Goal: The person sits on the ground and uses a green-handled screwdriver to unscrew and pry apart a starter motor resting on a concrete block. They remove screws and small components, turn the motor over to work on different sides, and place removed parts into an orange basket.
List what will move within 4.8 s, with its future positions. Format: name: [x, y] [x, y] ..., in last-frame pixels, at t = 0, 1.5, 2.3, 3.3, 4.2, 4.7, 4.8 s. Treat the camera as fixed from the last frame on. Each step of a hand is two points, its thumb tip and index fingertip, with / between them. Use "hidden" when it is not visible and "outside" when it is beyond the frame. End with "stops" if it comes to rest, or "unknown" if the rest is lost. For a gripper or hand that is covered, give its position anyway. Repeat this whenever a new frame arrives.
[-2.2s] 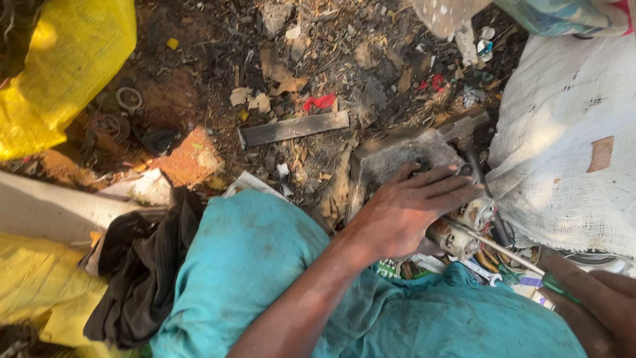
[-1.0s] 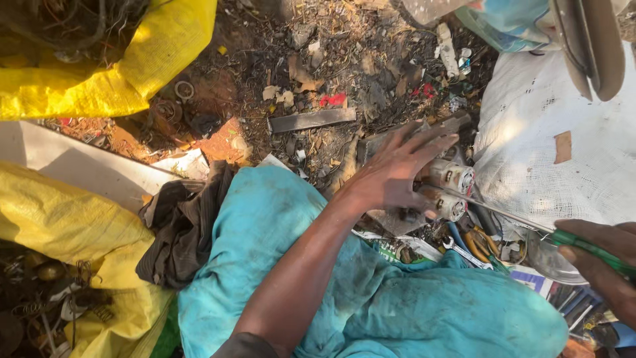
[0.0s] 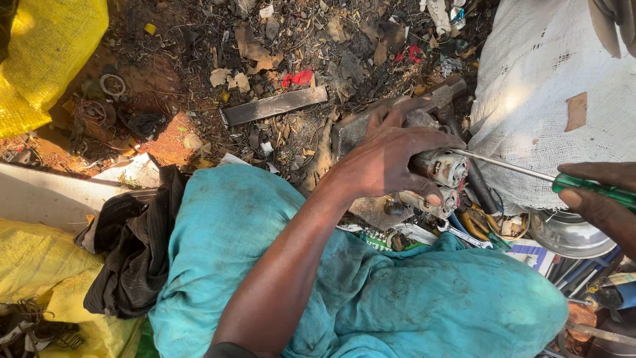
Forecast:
green-handled screwdriver: [550, 179] [503, 187] [505, 189] [548, 183] [543, 173] [524, 173] [541, 181]
left hand: [438, 212]/[462, 141] [424, 203]/[465, 166] [423, 208]/[464, 160] [429, 205]/[472, 155] [431, 201]/[467, 151] stops
right hand: [561, 196]/[569, 178] [527, 233]/[506, 192] [517, 210]/[521, 198] [542, 193]/[539, 191] [543, 193]/[538, 154] [553, 205]/[530, 172] [541, 207]/[538, 157]

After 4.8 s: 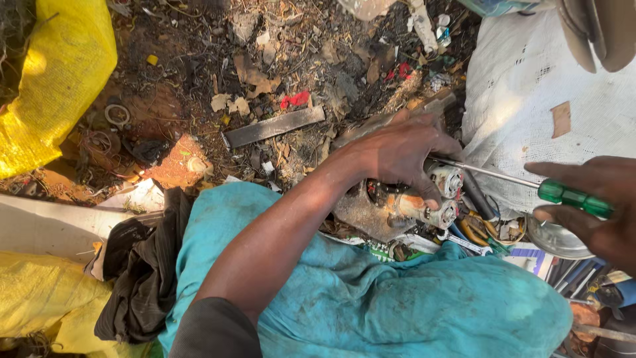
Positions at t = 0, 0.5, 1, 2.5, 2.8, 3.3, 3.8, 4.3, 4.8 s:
green-handled screwdriver: [535, 185] [536, 181] [528, 183] [544, 169] [544, 178] [541, 179] [541, 176] [546, 171] [542, 168]
left hand: [432, 210]/[463, 158] [432, 211]/[463, 158] [433, 210]/[460, 158] [420, 120]/[429, 110] [425, 144]/[435, 134] [421, 163]/[433, 156] stops
right hand: [537, 211]/[530, 162] [561, 195]/[557, 175] [561, 195]/[558, 198] [597, 197]/[601, 179] [585, 192]/[594, 174] [510, 181]/[566, 162] [496, 166]/[540, 154] [502, 169]/[540, 154] [501, 165]/[531, 159]

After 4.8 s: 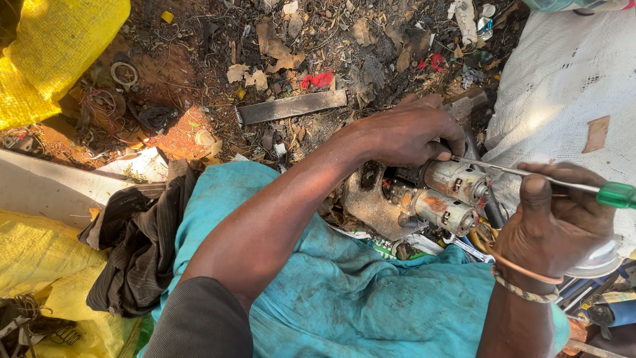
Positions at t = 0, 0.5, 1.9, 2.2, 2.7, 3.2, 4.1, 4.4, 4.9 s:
green-handled screwdriver: [576, 186] [575, 186] [576, 195] [576, 196] [579, 193] [578, 195] [589, 201] [567, 192] [563, 172]
left hand: [445, 167]/[457, 158] [449, 161]/[457, 159] [448, 157]/[458, 157] [447, 158]/[456, 157] [449, 159]/[458, 158] [447, 160]/[458, 157] [448, 165]/[460, 160] [455, 169]/[463, 162] [512, 124]/[510, 111]
right hand: [531, 178]/[565, 175] [526, 191]/[564, 173] [523, 173]/[544, 172] [524, 172]/[545, 169] [518, 191]/[562, 166] [521, 176]/[557, 167] [569, 197]/[576, 193] [527, 185]/[528, 184] [507, 177]/[501, 172]

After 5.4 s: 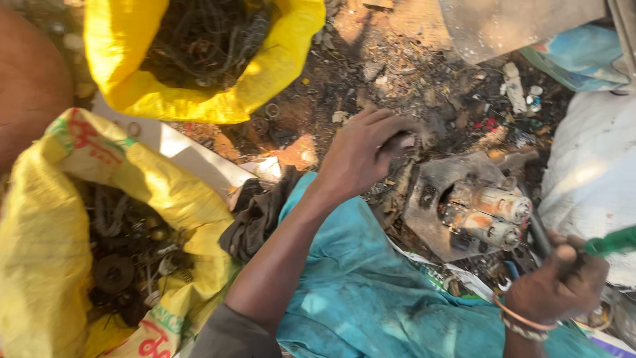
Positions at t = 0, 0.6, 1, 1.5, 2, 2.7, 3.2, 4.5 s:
green-handled screwdriver: [601, 245] [599, 285] outside outside outside [532, 258] [427, 287] [537, 267]
twin-cylinder motor assembly: [487, 215] [487, 215] [487, 215] [487, 215] [487, 215] [481, 221] [443, 223] [506, 220]
left hand: [407, 144]/[412, 130] [151, 235]/[137, 215] unknown
right hand: [569, 247]/[566, 241] [573, 271]/[573, 265] outside/[631, 341] outside outside [488, 244]/[513, 254] [422, 271]/[444, 285] [515, 261]/[520, 255]

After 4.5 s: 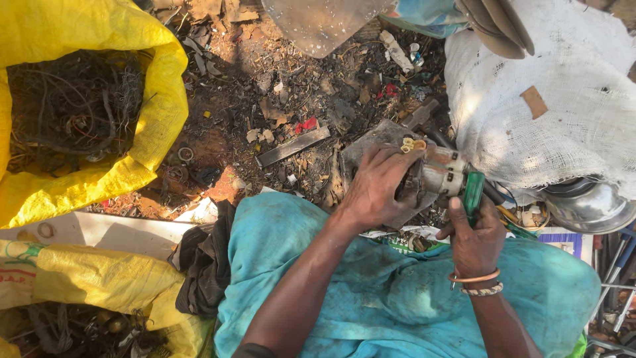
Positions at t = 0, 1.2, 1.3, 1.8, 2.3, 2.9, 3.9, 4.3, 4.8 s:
green-handled screwdriver: [472, 197] [487, 218] [493, 217] [532, 230] [527, 270] [510, 243] [474, 201] [515, 193] [513, 216]
twin-cylinder motor assembly: [429, 169] [417, 173] [417, 173] [417, 173] [424, 179] [413, 195] [420, 197] stops
small dark motor part: hidden [315, 262] [261, 284] hidden hidden hidden hidden hidden hidden
left hand: [410, 194]/[418, 146] [310, 269]/[314, 248] [259, 290]/[262, 270] [281, 244]/[257, 211] [405, 210]/[404, 143] [406, 232]/[407, 161] [408, 222]/[430, 189] [403, 232]/[406, 162] [408, 242]/[411, 172]
right hand: [453, 200]/[457, 192] [468, 222]/[472, 224] [472, 216]/[477, 217] [520, 230]/[516, 226] [539, 272]/[582, 256] [517, 248]/[568, 246] [483, 212]/[504, 197] [543, 213]/[570, 219] [529, 224]/[523, 221]

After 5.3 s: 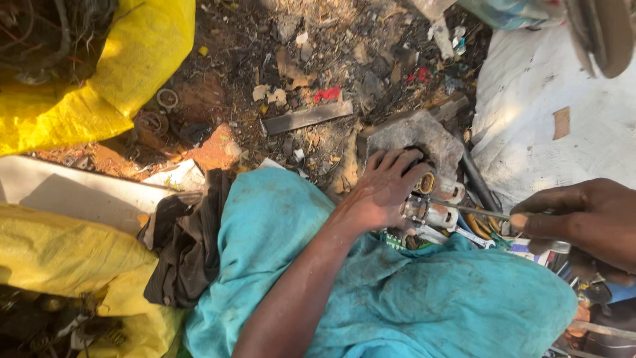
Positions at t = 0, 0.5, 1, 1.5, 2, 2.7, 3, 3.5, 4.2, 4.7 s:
green-handled screwdriver: [502, 216] [501, 221] [466, 194] [499, 200] [507, 203] [506, 207] [522, 199] [508, 200] [495, 206] [498, 192]
twin-cylinder motor assembly: [430, 202] [431, 202] [436, 207] [440, 215] [443, 216] [437, 210] stops
left hand: [411, 230]/[430, 164] [409, 238]/[428, 170] [437, 223]/[461, 178] [449, 197]/[460, 188] [449, 202]/[451, 187] [442, 206]/[446, 190] [447, 208]/[444, 194] [451, 209]/[448, 193] [454, 211]/[450, 195] [458, 213]/[445, 189]
right hand: [509, 254]/[512, 228] [553, 258]/[512, 218] [523, 215]/[508, 187] [524, 209]/[532, 192] [526, 209]/[508, 192] [604, 193]/[543, 211] [596, 179]/[549, 214] [620, 152]/[563, 194] [620, 167]/[538, 186] [520, 215]/[521, 177]

